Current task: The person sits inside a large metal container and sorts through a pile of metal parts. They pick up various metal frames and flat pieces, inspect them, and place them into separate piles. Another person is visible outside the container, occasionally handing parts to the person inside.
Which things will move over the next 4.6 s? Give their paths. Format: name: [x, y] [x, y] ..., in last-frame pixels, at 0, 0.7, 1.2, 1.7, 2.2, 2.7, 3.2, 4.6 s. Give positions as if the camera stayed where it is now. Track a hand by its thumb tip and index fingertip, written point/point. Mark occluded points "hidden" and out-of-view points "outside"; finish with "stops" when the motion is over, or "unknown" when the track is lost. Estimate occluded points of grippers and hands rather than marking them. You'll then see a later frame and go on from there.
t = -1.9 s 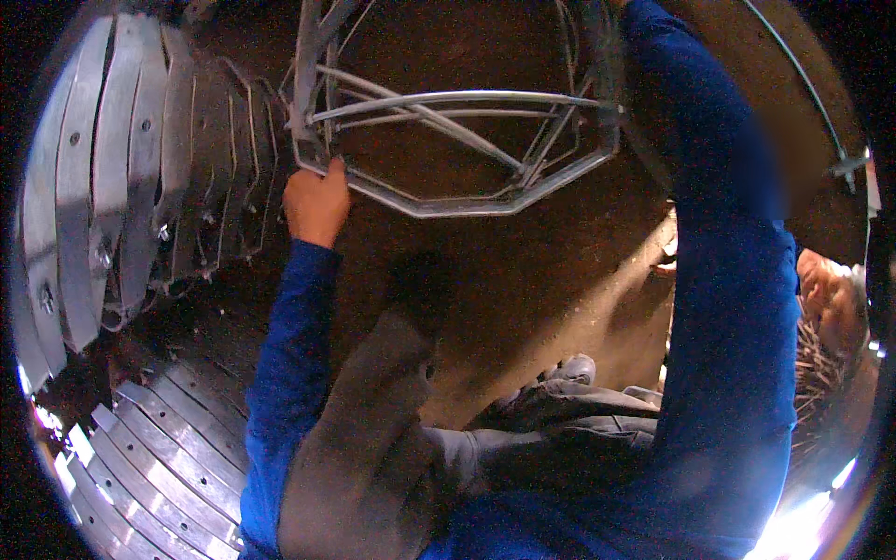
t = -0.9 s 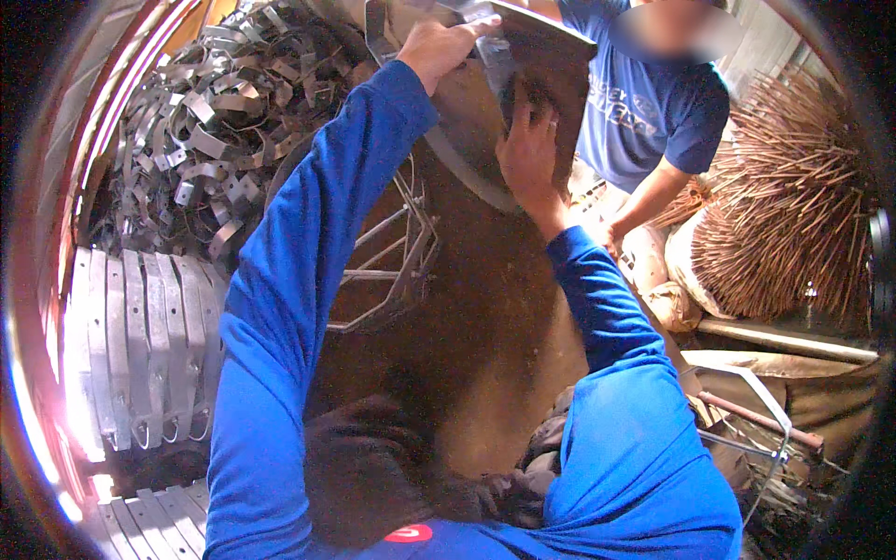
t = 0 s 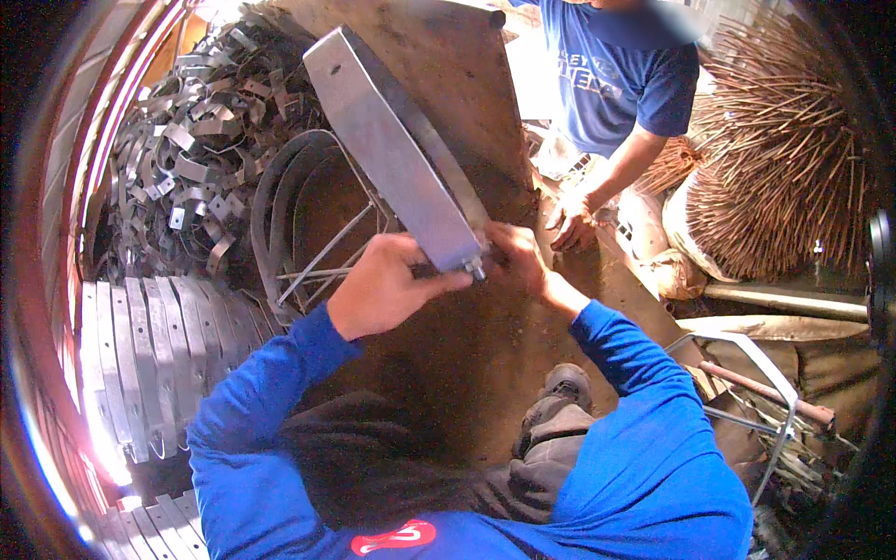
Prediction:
D-shaped metal frame with cross rod: [399, 161] [387, 252] [386, 234] [293, 254] [319, 243] [320, 232] [306, 216] [306, 216]
left hand: [455, 272]/[458, 248] [387, 213]/[359, 178] [308, 207]/[294, 187] [237, 349]/[210, 321] [273, 314]/[272, 309] [282, 312]/[279, 305] [265, 312]/[255, 311] [645, 249]/[633, 245]
right hand: [478, 257]/[478, 234] [520, 249]/[511, 273] [478, 268]/[461, 281] [416, 185]/[427, 182] [380, 160]/[396, 155] [373, 164]/[387, 155] [366, 163]/[390, 148] [720, 161]/[723, 177]

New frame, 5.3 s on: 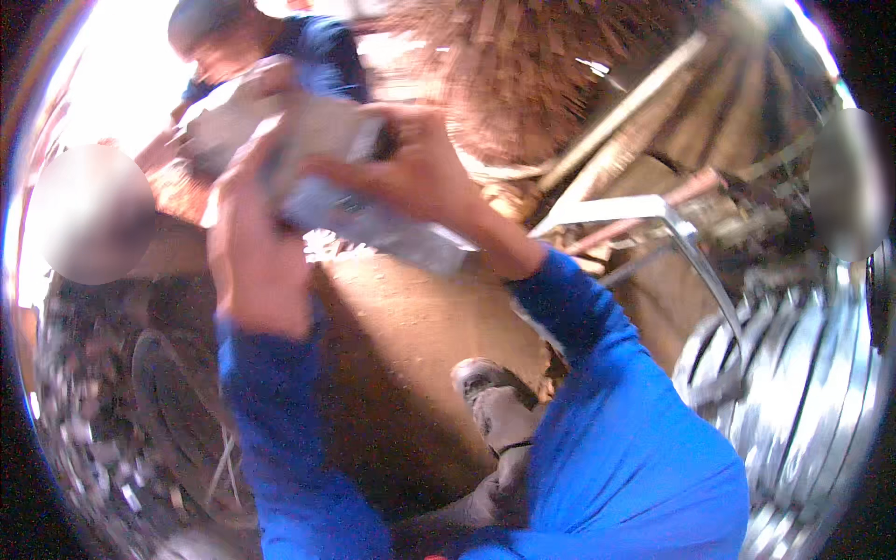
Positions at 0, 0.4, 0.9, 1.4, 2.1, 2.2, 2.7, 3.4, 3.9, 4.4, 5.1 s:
D-shaped metal frame with cross rod: [336, 210] [320, 356] [308, 416] [257, 466] [191, 475] [201, 488] [237, 548] outside outside outside outside
D-shaped metal frame with cross rod: [287, 140] [320, 280] [337, 326] [372, 364] [477, 288] [464, 295] [298, 373] [295, 347] [298, 333] [298, 319] [262, 315]
left hand: [290, 142]/[295, 118] [213, 277]/[241, 242] [260, 390]/[274, 353] [273, 476]/[282, 444] [253, 557]/[224, 519] outside/[240, 538] outside outside outside outside unknown
right hand: [316, 169]/[340, 134] [319, 366]/[347, 310] [357, 443]/[376, 381] [395, 495]/[427, 436] [569, 355]/[589, 269] [587, 350]/[595, 251] [258, 394]/[257, 348] [201, 323]/[222, 297] [197, 316]/[206, 263] [225, 290]/[232, 223] [261, 498]/[273, 467]

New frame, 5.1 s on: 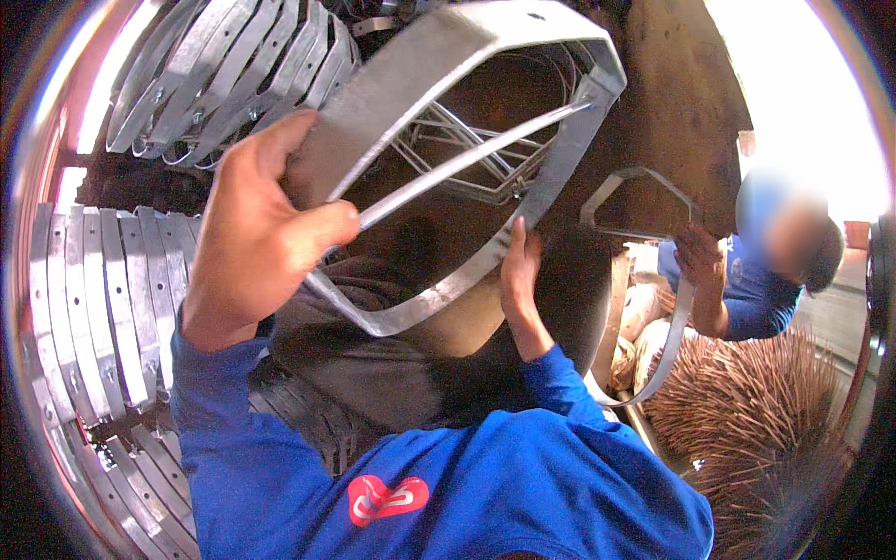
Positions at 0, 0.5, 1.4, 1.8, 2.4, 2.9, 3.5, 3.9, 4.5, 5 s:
D-shaped metal frame with cross rod: [455, 161] [299, 185] [513, 116] [491, 108] [488, 114] [487, 100] [487, 99] [486, 95] [484, 89] [486, 79]
left hand: [338, 223]/[340, 141] [155, 370]/[135, 335] [512, 226]/[514, 237] [537, 197]/[536, 206] [465, 186]/[469, 202] [463, 178]/[462, 180] [451, 180]/[437, 194] [441, 174]/[430, 181] [426, 163]/[415, 163] [429, 159]/[415, 161]
right hand: [517, 224]/[526, 224] [544, 180]/[523, 188] outside outside [450, 58]/[461, 47] [479, 135]/[490, 126] [491, 139]/[504, 124] [527, 135]/[535, 128] [513, 132]/[532, 134] [511, 92]/[528, 91]

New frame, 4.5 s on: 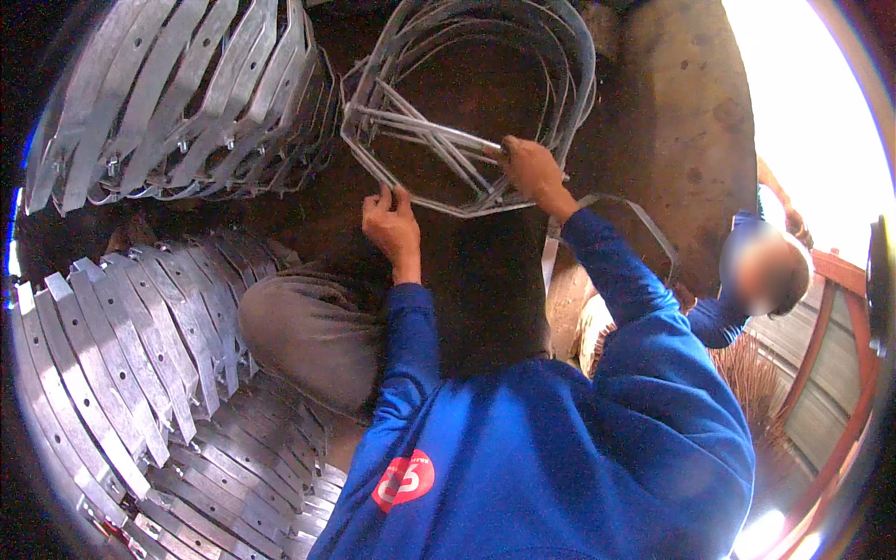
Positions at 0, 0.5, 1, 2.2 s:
right hand: [493, 151]/[511, 151] [501, 114]/[517, 111] outside outside

